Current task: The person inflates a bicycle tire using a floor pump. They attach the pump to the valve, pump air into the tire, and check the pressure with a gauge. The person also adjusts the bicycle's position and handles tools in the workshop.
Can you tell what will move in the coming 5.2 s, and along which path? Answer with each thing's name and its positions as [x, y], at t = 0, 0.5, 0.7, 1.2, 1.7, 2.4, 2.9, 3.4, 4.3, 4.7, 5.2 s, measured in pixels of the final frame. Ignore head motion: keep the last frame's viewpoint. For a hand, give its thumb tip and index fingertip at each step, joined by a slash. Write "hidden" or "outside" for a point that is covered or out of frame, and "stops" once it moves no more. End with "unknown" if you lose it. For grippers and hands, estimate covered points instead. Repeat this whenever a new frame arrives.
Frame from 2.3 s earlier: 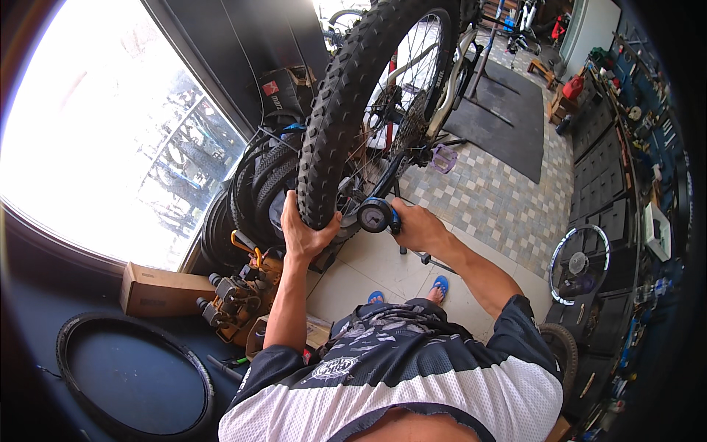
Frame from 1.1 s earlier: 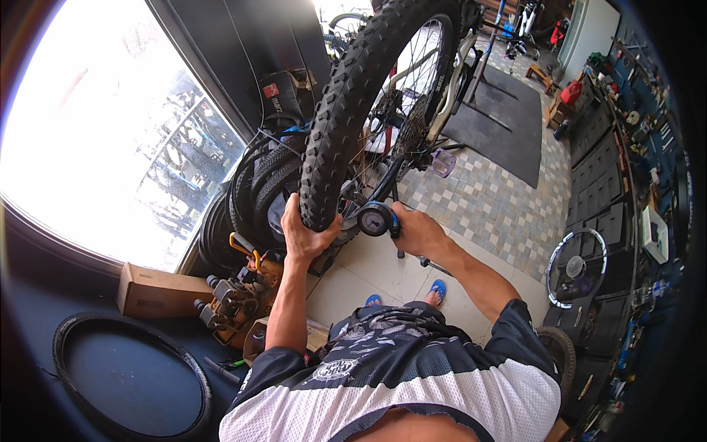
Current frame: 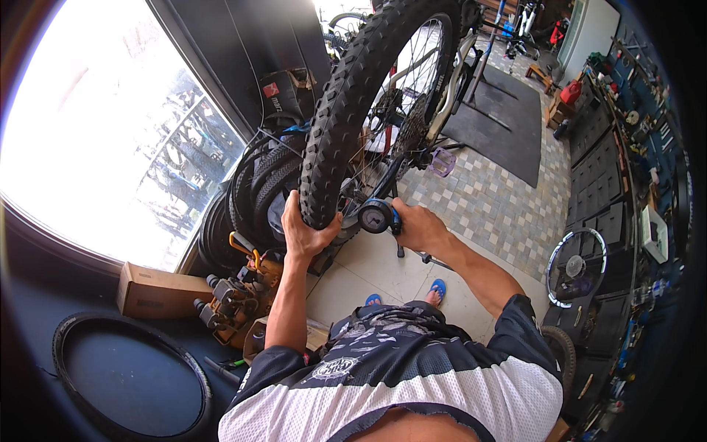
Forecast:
blue and black tire inflator with gauge: [376, 215] [376, 216] [376, 215] [376, 217] [375, 216] [374, 216] [375, 217] [383, 214] [431, 256] [424, 257] [416, 260]
bicycle rear wheel with knobby black tire: [380, 112] [380, 112] [380, 112] [379, 111] [380, 110] [381, 111] [380, 111] [380, 114] [366, 123] stops
left hand: [337, 215]/[309, 199] [337, 216]/[309, 202] [337, 216]/[309, 202] [337, 215]/[309, 200] [336, 215]/[307, 196] [335, 214]/[308, 195] [336, 214]/[309, 196] [339, 226]/[307, 203] [352, 209]/[350, 212] stops
right hand: [400, 230]/[399, 212] [401, 230]/[400, 213] [401, 230]/[400, 213] [400, 231]/[399, 214] [400, 229]/[399, 213] [399, 229]/[399, 213] [399, 230]/[400, 213] [403, 232]/[406, 210] [441, 271]/[446, 259] [438, 273]/[442, 258] [429, 275]/[434, 260]

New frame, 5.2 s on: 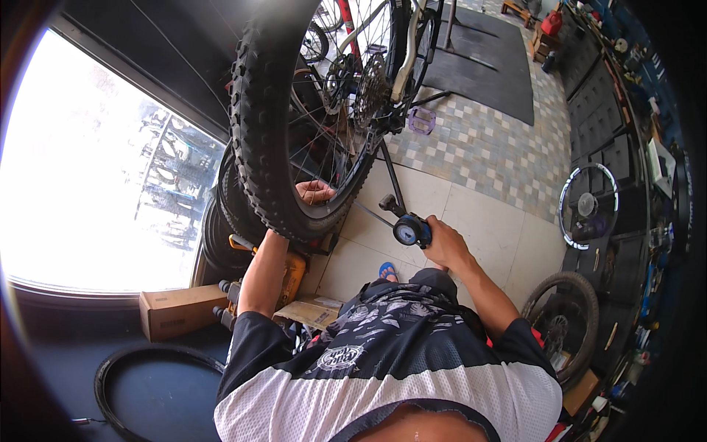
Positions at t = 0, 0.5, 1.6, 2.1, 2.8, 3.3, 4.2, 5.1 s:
left hand: [328, 188]/[330, 192] [325, 188]/[329, 193] [327, 191]/[327, 193] [322, 188]/[325, 192] [326, 192]/[328, 192] [328, 188]/[330, 191] [314, 169]/[314, 169] [317, 174]/[321, 169]

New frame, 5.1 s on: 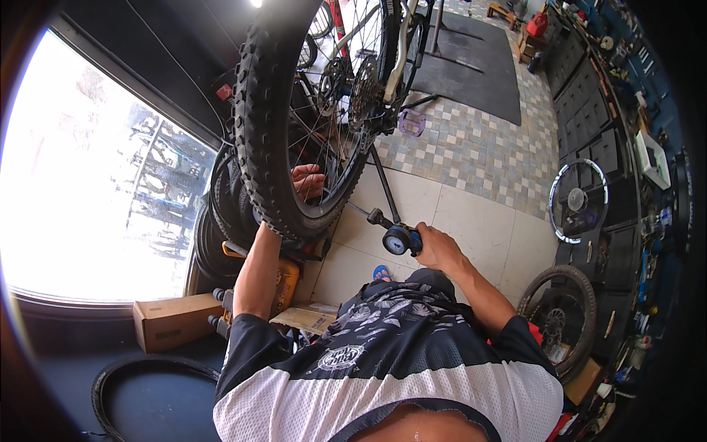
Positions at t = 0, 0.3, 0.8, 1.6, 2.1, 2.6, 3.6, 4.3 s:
blue and black tire inflator with gauge: [399, 240] [398, 240] [398, 241] [398, 242] [396, 243] [395, 245] [444, 196] [548, 134]
bicycle rear wheel with knobby black tire: [323, 98] [320, 99] [322, 100] [324, 98] [324, 101] [324, 99] [338, 87] [313, 83]
left hand: [312, 175]/[316, 171] [324, 184]/[323, 182] [319, 176]/[320, 178] [323, 188]/[325, 184] [322, 191]/[324, 189] [321, 188]/[321, 193] [273, 140]/[223, 138] [217, 134]/[174, 156]
right hand: [419, 253]/[422, 234] [418, 253]/[421, 234] [419, 254]/[421, 234] [418, 256]/[421, 235] [418, 256]/[419, 235] [415, 257]/[417, 237] [459, 209]/[462, 190] [542, 143]/[542, 142]

